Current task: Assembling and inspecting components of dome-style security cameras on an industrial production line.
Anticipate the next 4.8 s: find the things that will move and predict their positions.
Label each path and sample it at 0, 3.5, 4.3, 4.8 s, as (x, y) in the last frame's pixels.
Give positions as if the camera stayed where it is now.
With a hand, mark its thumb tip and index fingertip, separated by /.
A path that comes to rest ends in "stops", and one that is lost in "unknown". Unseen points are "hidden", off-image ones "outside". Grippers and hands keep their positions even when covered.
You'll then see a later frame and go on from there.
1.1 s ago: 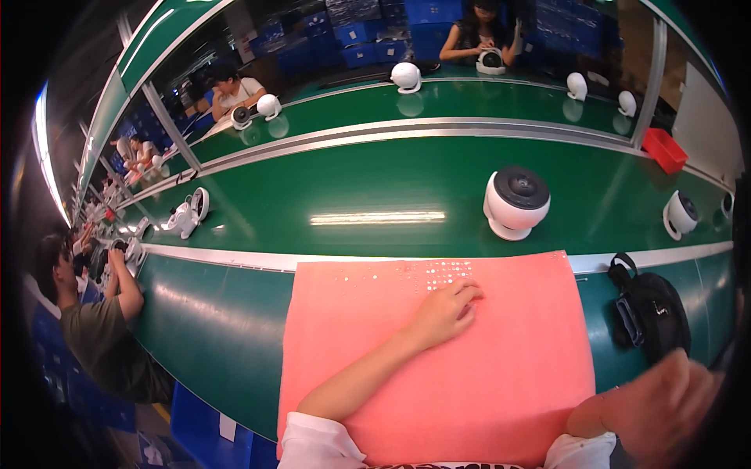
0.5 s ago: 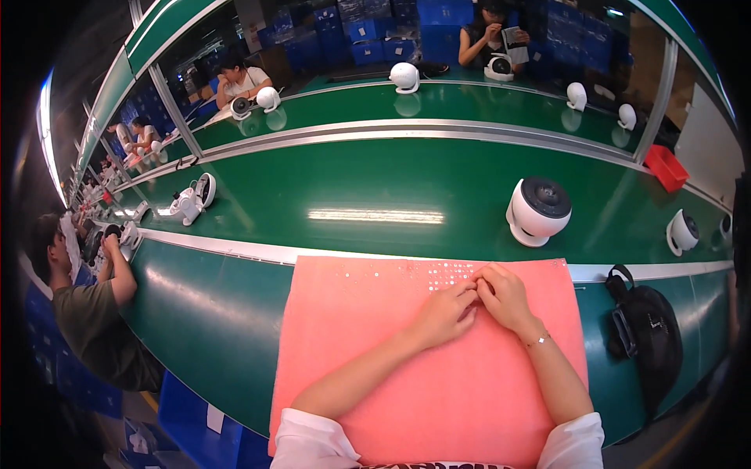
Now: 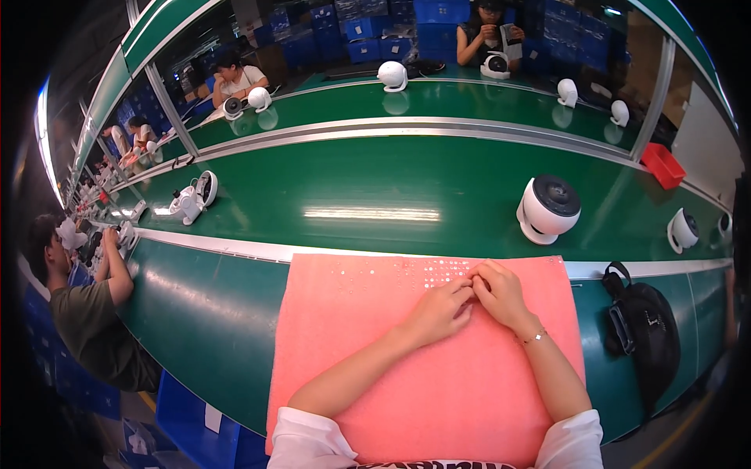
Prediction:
right hand: (477, 279)/(475, 278) (469, 282)/(466, 282) stops

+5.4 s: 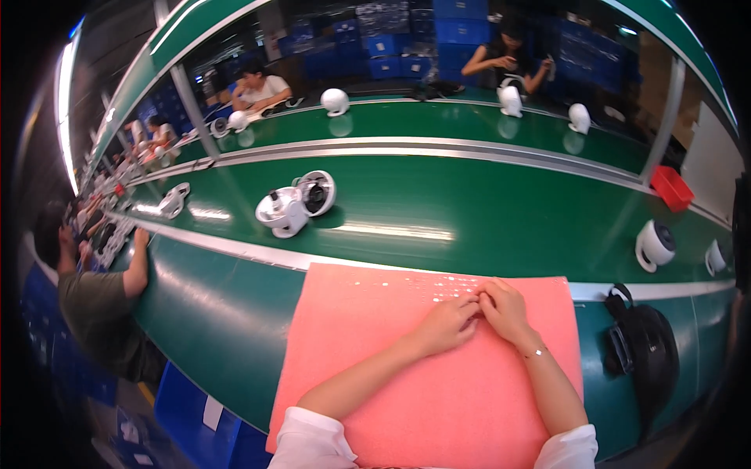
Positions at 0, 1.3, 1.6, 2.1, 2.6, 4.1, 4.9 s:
white dome security camera with black face: (293, 203) (309, 205) (323, 204) (394, 221) (350, 320) (428, 401) (420, 397)
left hand: (473, 324)/(480, 308) (292, 215)/(279, 229) (307, 214)/(299, 217) (343, 202)/(351, 208) (400, 244)/(416, 250) (408, 409)/(386, 375) (400, 393)/(358, 395)
right hand: (483, 295)/(481, 295) (477, 297)/(477, 296) (479, 299)/(478, 298) (464, 311)/(445, 282) (487, 328)/(498, 276) (470, 394)/(481, 373) (456, 350)/(476, 356)

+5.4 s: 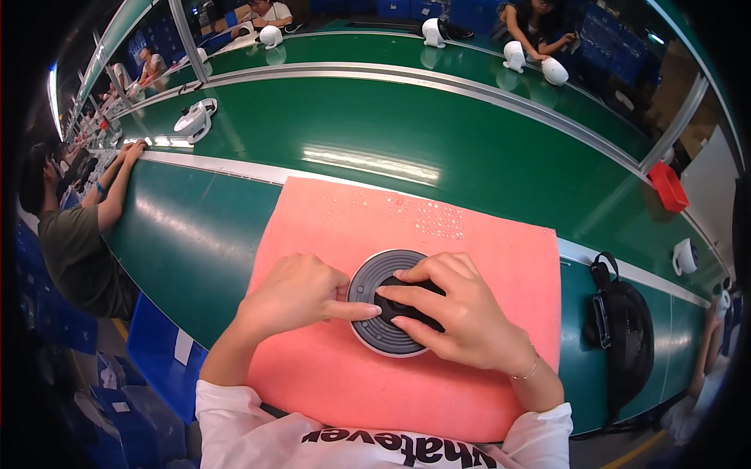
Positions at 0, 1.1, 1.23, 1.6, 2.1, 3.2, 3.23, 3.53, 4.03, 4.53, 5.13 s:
white dome security camera with black face: (397, 303) (410, 296) (421, 281) (458, 252) hidden (530, 164) (527, 165) (516, 168) (532, 175) (532, 175) (417, 146)
left hand: (376, 314)/(330, 306) (389, 321)/(382, 280) (401, 340)/(382, 255) (400, 314)/(385, 218) (459, 259)/(457, 180) (415, 174)/(465, 164) (413, 173)/(463, 162) (467, 172)/(462, 170) (491, 261)/(492, 255) (472, 224)/(471, 210) (437, 161)/(418, 127)
right hand: (401, 328)/(393, 292) (409, 288)/(420, 260) (405, 313)/(430, 247) (426, 307)/(460, 203) (513, 323)/(580, 198) (473, 257)/(559, 172) (472, 256)/(556, 172) (528, 189)/(525, 172) (537, 190)/(519, 195) (562, 189)/(536, 194) (479, 183)/(466, 175)

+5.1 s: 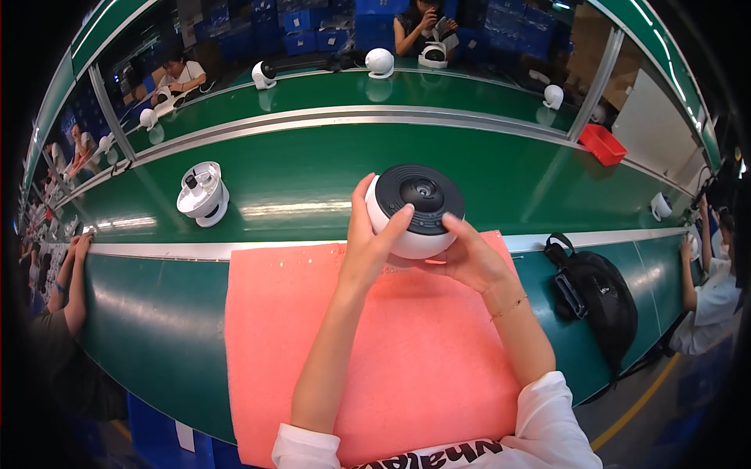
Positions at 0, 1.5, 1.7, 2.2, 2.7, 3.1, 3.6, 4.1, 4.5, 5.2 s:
white dome security camera with black face: (415, 211) (321, 219) (312, 198) (453, 192) (433, 200) stops
white dome security camera with black face: (203, 193) (203, 193) (203, 193) (203, 193) (250, 185) (273, 198) (279, 250) (308, 385) (335, 381) (312, 387)
left hand: (407, 205)/(375, 173) (293, 194)/(343, 182) (328, 186)/(356, 185) (328, 196)/(306, 192) (246, 198)/(237, 204) (232, 194)/(253, 199) (240, 213)/(241, 198) (389, 331)/(403, 326) (319, 361)/(285, 316) (332, 401)/(321, 369)
right hand: (447, 212)/(427, 205) (366, 279)/(436, 185) (413, 222)/(420, 194) (468, 193)/(472, 198) (433, 218)/(424, 213) (404, 240)/(397, 219) (410, 281)/(396, 260) (394, 351)/(371, 319) (378, 380)/(359, 340) (419, 389)/(391, 349)

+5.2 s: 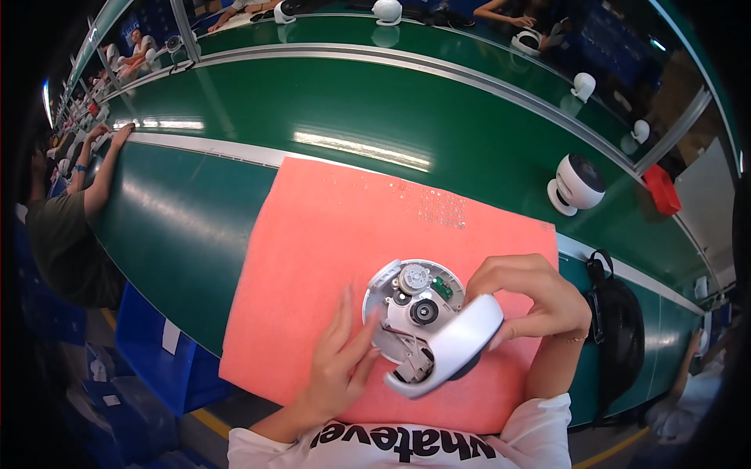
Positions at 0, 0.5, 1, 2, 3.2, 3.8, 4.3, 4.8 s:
white dome security camera with black face: (427, 326) (415, 313) (421, 311) (423, 311) (427, 314) (432, 314) (476, 315) (643, 285)
left hand: (370, 347)/(373, 310) (386, 361)/(390, 326) (389, 348)/(359, 329) (378, 340)/(341, 333) (379, 336)/(343, 328) (372, 336)/(340, 327) (412, 341)/(379, 257) (397, 269)/(398, 189)
right hand: (485, 355)/(471, 305) (451, 310)/(449, 282) (439, 285)/(459, 286) (419, 335)/(431, 292) (425, 350)/(398, 301) (416, 330)/(401, 282) (421, 323)/(433, 244) (462, 294)/(500, 177)

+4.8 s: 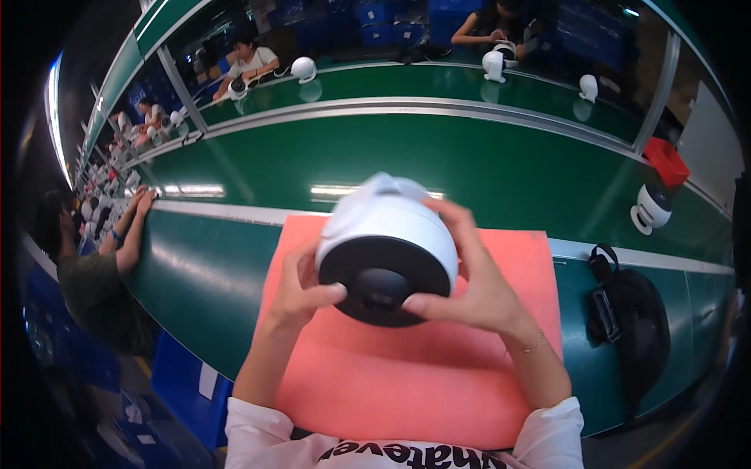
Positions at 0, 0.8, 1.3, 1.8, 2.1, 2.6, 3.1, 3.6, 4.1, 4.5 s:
white dome security camera with black face: (386, 252) (567, 194) (545, 197) stops
left hand: (343, 291)/(351, 227) (424, 191)/(444, 192) (434, 264)/(435, 249) (434, 280)/(436, 257) (437, 279)/(439, 257) (440, 278)/(443, 257) (438, 269)/(442, 262) (436, 269)/(442, 264) stops
right hand: (401, 308)/(431, 196) (505, 186)/(483, 181) (536, 193)/(524, 201) (440, 264)/(438, 251) (444, 266)/(440, 253) (449, 266)/(445, 253) (444, 268)/(445, 258) (441, 270)/(443, 260) (443, 269)/(447, 263) (436, 273)/(445, 265)

